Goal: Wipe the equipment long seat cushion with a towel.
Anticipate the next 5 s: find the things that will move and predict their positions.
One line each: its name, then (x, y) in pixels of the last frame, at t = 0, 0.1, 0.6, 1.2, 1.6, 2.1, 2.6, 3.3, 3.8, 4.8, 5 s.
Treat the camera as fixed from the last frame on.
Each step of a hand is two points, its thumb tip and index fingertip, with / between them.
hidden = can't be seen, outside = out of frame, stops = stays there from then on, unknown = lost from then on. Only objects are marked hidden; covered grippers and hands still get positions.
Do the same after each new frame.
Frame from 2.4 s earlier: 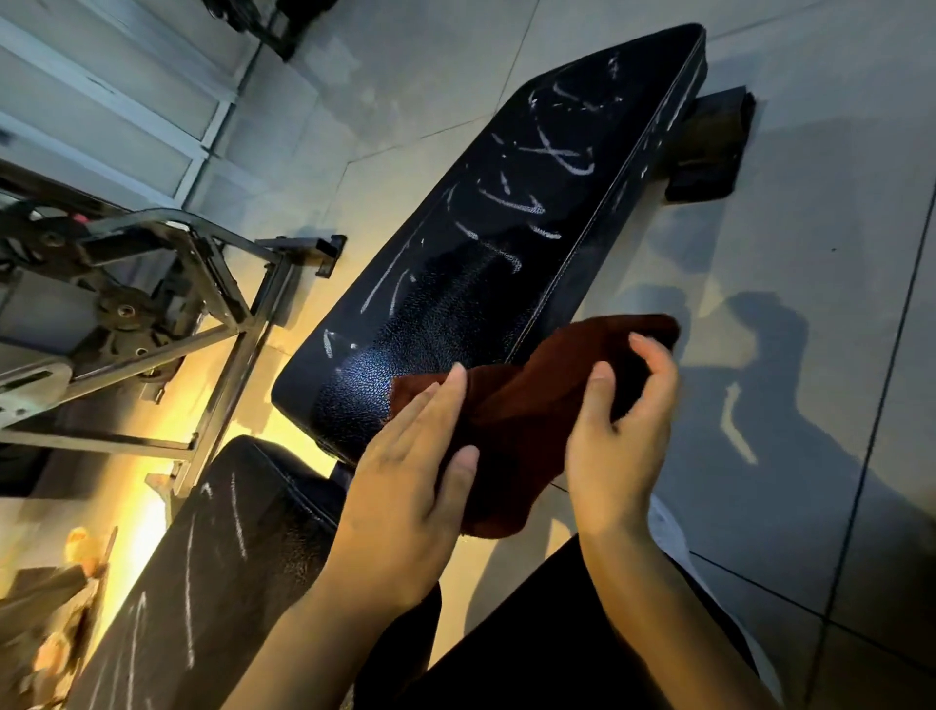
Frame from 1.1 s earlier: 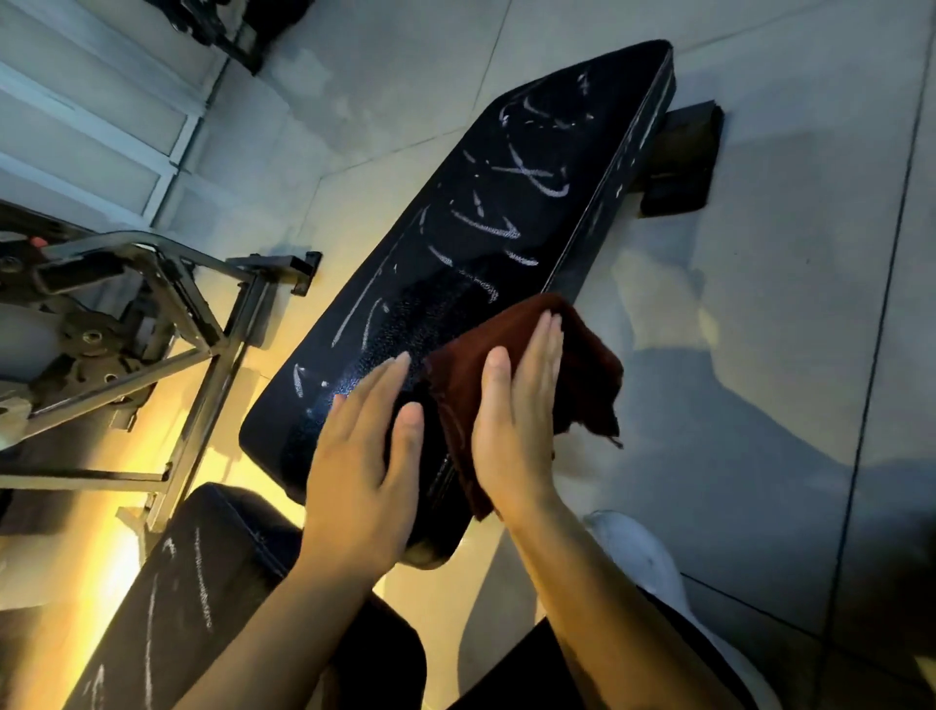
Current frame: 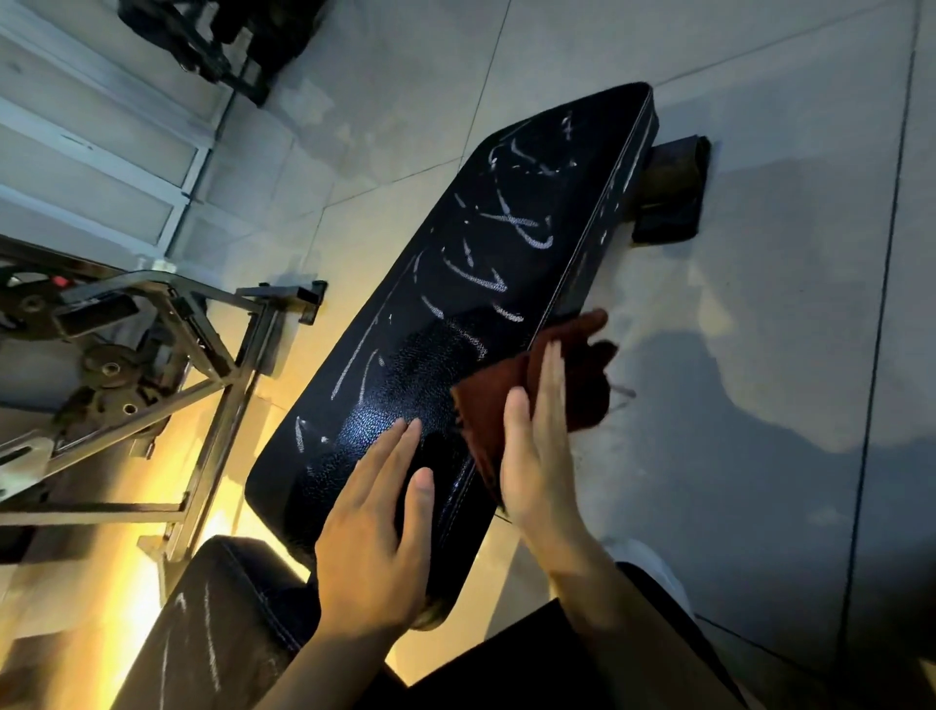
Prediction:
dark reddish-brown towel: (526, 395) (522, 446) (527, 385) (513, 430) (560, 313) (546, 410) (550, 398) (495, 532) (491, 508) (451, 460) (461, 489)
left hand: (425, 472)/(423, 414) (421, 471)/(419, 414) (417, 468)/(421, 419) (417, 464)/(423, 421) (412, 465)/(415, 419) (409, 466)/(404, 417) (403, 462)/(391, 406) (458, 505)/(458, 482) (416, 473)/(422, 483) (353, 524)/(343, 505) (392, 573)/(380, 537)
right hand: (514, 381)/(548, 331) (505, 422)/(535, 369) (528, 357)/(564, 318) (513, 407)/(553, 367) (575, 292)/(602, 279) (496, 361)/(553, 330) (513, 373)/(551, 336) (444, 492)/(473, 424) (532, 423)/(501, 396) (462, 409)/(463, 332) (468, 411)/(453, 339)

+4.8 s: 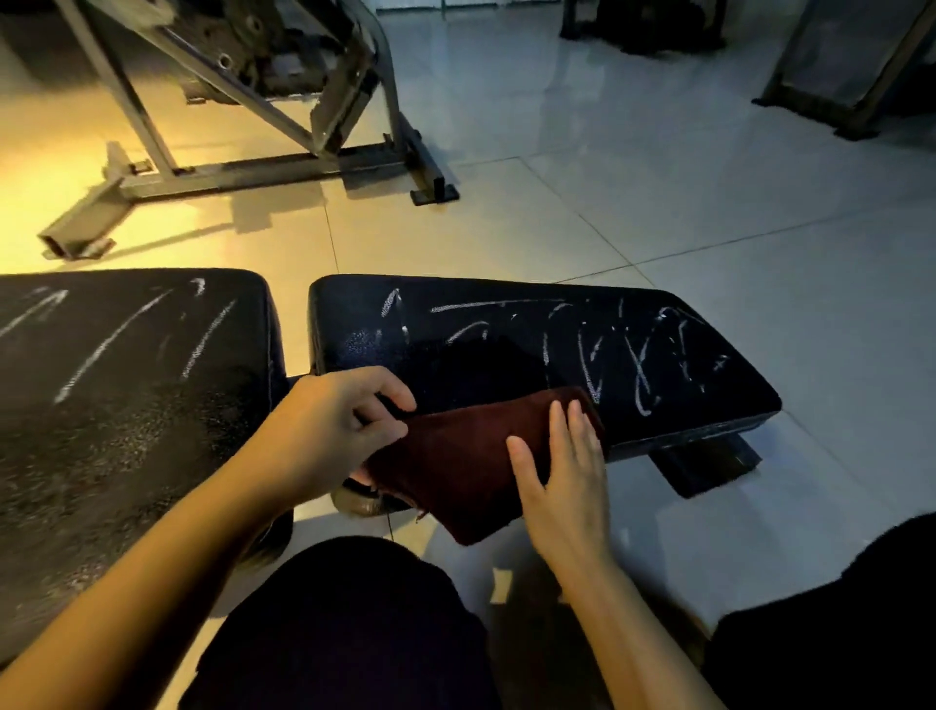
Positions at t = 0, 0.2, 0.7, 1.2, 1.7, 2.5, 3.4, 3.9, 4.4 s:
dark reddish-brown towel: (480, 457) (465, 478) (449, 461) (451, 451) (452, 445) (460, 437) stops
left hand: (403, 421)/(417, 407) (396, 475)/(414, 451) (345, 389)/(362, 333) (473, 463)/(450, 424) (483, 447)/(452, 403) (487, 436)/(460, 398) stops
right hand: (514, 438)/(556, 396) (513, 442)/(547, 391) (516, 414)/(534, 379) (530, 423)/(533, 387) (516, 390)/(531, 360) (538, 433)/(533, 391) (516, 395)/(526, 364) (504, 384)/(512, 351) (521, 372)/(540, 344)

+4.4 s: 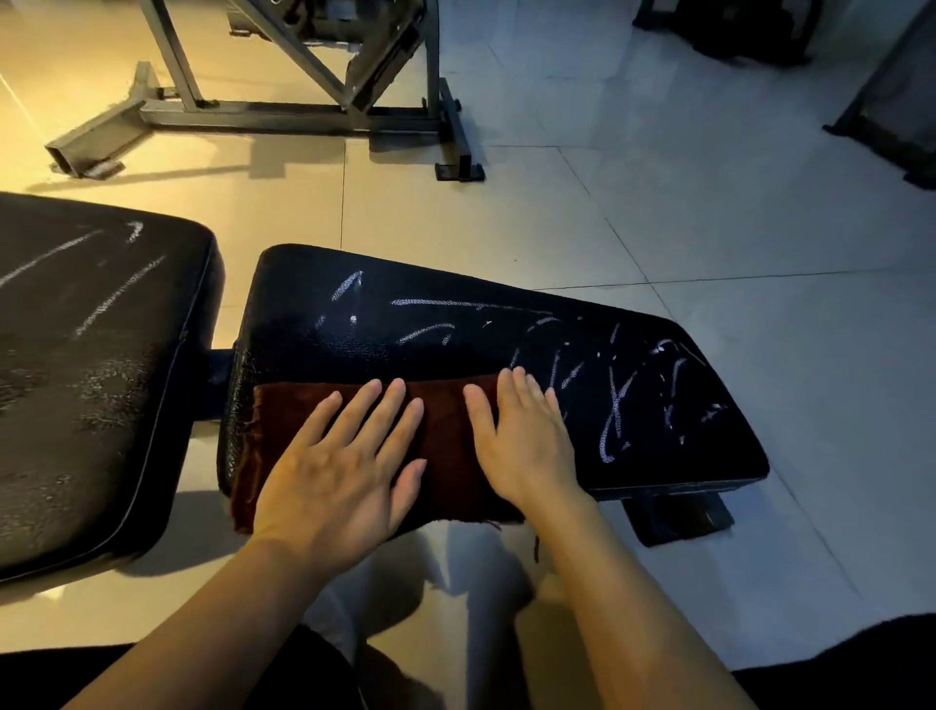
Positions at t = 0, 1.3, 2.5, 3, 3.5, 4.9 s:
dark reddish-brown towel: (392, 451) (393, 461) (395, 451) (394, 464) (432, 445) (424, 454)
left hand: (413, 461)/(402, 408) (419, 468)/(408, 413) (421, 468)/(408, 414) (422, 468)/(411, 414) (453, 434)/(433, 388) (411, 453)/(384, 384)
right hand: (473, 391)/(507, 360) (480, 477)/(511, 417) (472, 399)/(513, 366) (467, 473)/(499, 413) (484, 388)/(512, 348) (516, 453)/(510, 402)

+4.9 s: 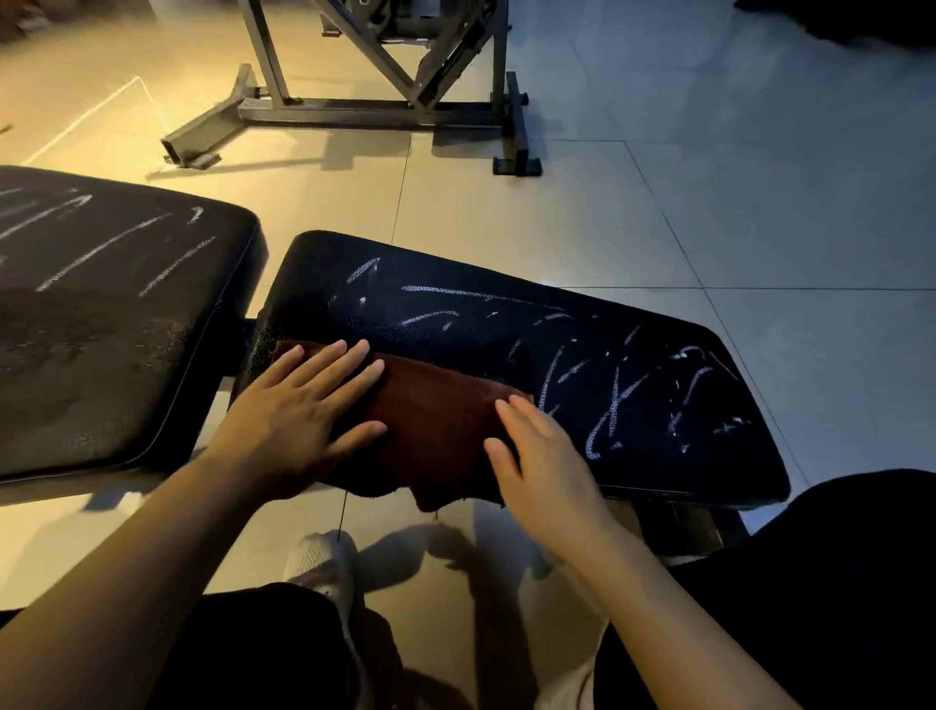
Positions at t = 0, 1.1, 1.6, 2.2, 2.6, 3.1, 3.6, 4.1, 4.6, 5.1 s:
dark reddish-brown towel: (402, 425) (421, 411) (438, 405) (439, 399) (435, 405) (452, 422) (455, 423) (461, 427) (483, 414) (477, 422)
left hand: (382, 420)/(378, 360) (397, 424)/(389, 394) (404, 422)/(401, 379) (403, 420)/(399, 381) (401, 421)/(402, 383) (407, 433)/(410, 396) (413, 430)/(412, 395) (421, 430)/(413, 397) (452, 436)/(430, 389) (450, 448)/(440, 394)
right hand: (487, 435)/(494, 388) (465, 382)/(497, 355) (472, 387)/(494, 353) (473, 367)/(505, 342) (477, 396)/(504, 358) (480, 449)/(523, 405) (497, 427)/(532, 394) (479, 402)/(509, 363) (518, 375)/(563, 353) (497, 394)/(533, 355)

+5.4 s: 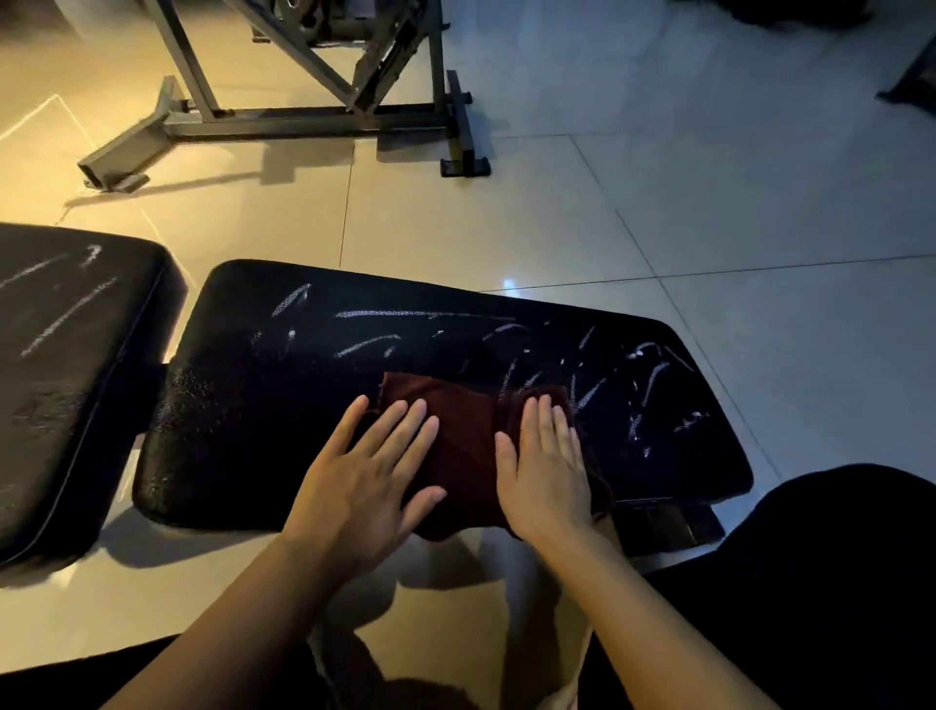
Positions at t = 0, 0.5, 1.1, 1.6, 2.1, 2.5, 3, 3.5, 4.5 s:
dark reddish-brown towel: (477, 454) (411, 449) (430, 452) (431, 445) (433, 448) (440, 450) (444, 436) (445, 459) (461, 442)
left hand: (436, 479)/(412, 433) (369, 480)/(348, 437) (379, 465)/(368, 416) (379, 465)/(370, 416) (379, 467)/(371, 420) (404, 463)/(391, 423) (416, 462)/(396, 420) (416, 476)/(402, 431) (436, 460)/(419, 413)
right hand: (501, 430)/(534, 391) (433, 397)/(467, 351) (457, 398)/(494, 357) (452, 400)/(493, 361) (453, 401)/(499, 365) (472, 448)/(502, 402) (475, 396)/(498, 358) (495, 472)/(509, 427) (498, 373)/(527, 364)

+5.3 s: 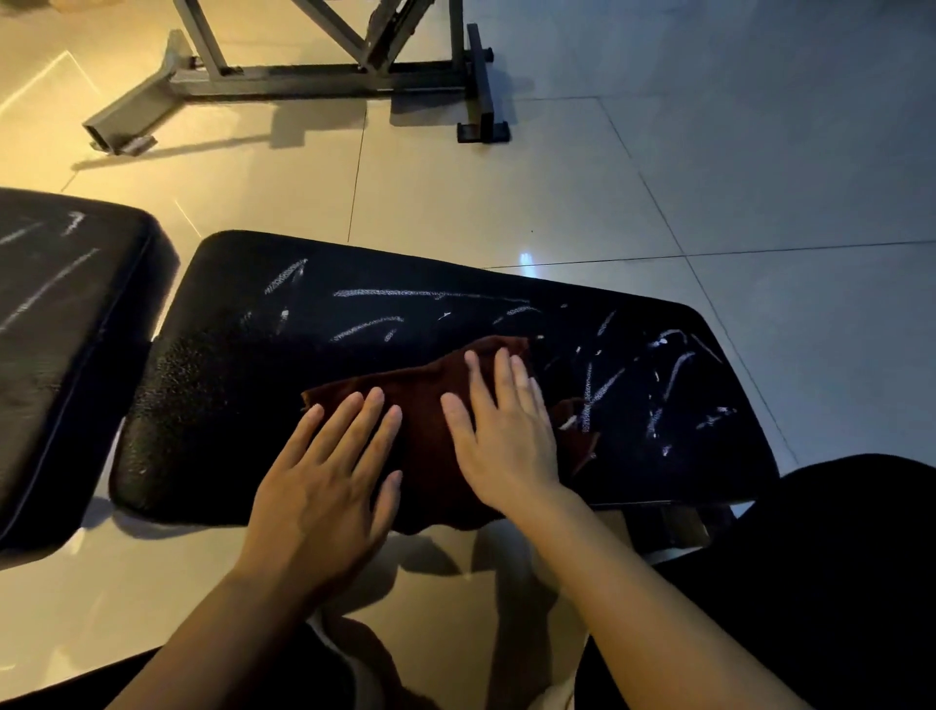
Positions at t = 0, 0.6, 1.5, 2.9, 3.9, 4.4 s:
dark reddish-brown towel: (439, 436) (507, 460) (516, 459) (344, 474) (395, 474) (471, 601)
left hand: (395, 470)/(380, 418) (477, 485)/(461, 433) (494, 481)/(461, 439) (289, 501)/(283, 437) (262, 404)/(258, 400) (306, 592)/(299, 574)
right hand: (450, 394)/(474, 347) (535, 462)/(584, 420) (530, 470)/(564, 424) (346, 477)/(381, 405) (533, 389)/(544, 384) (667, 498)/(648, 482)

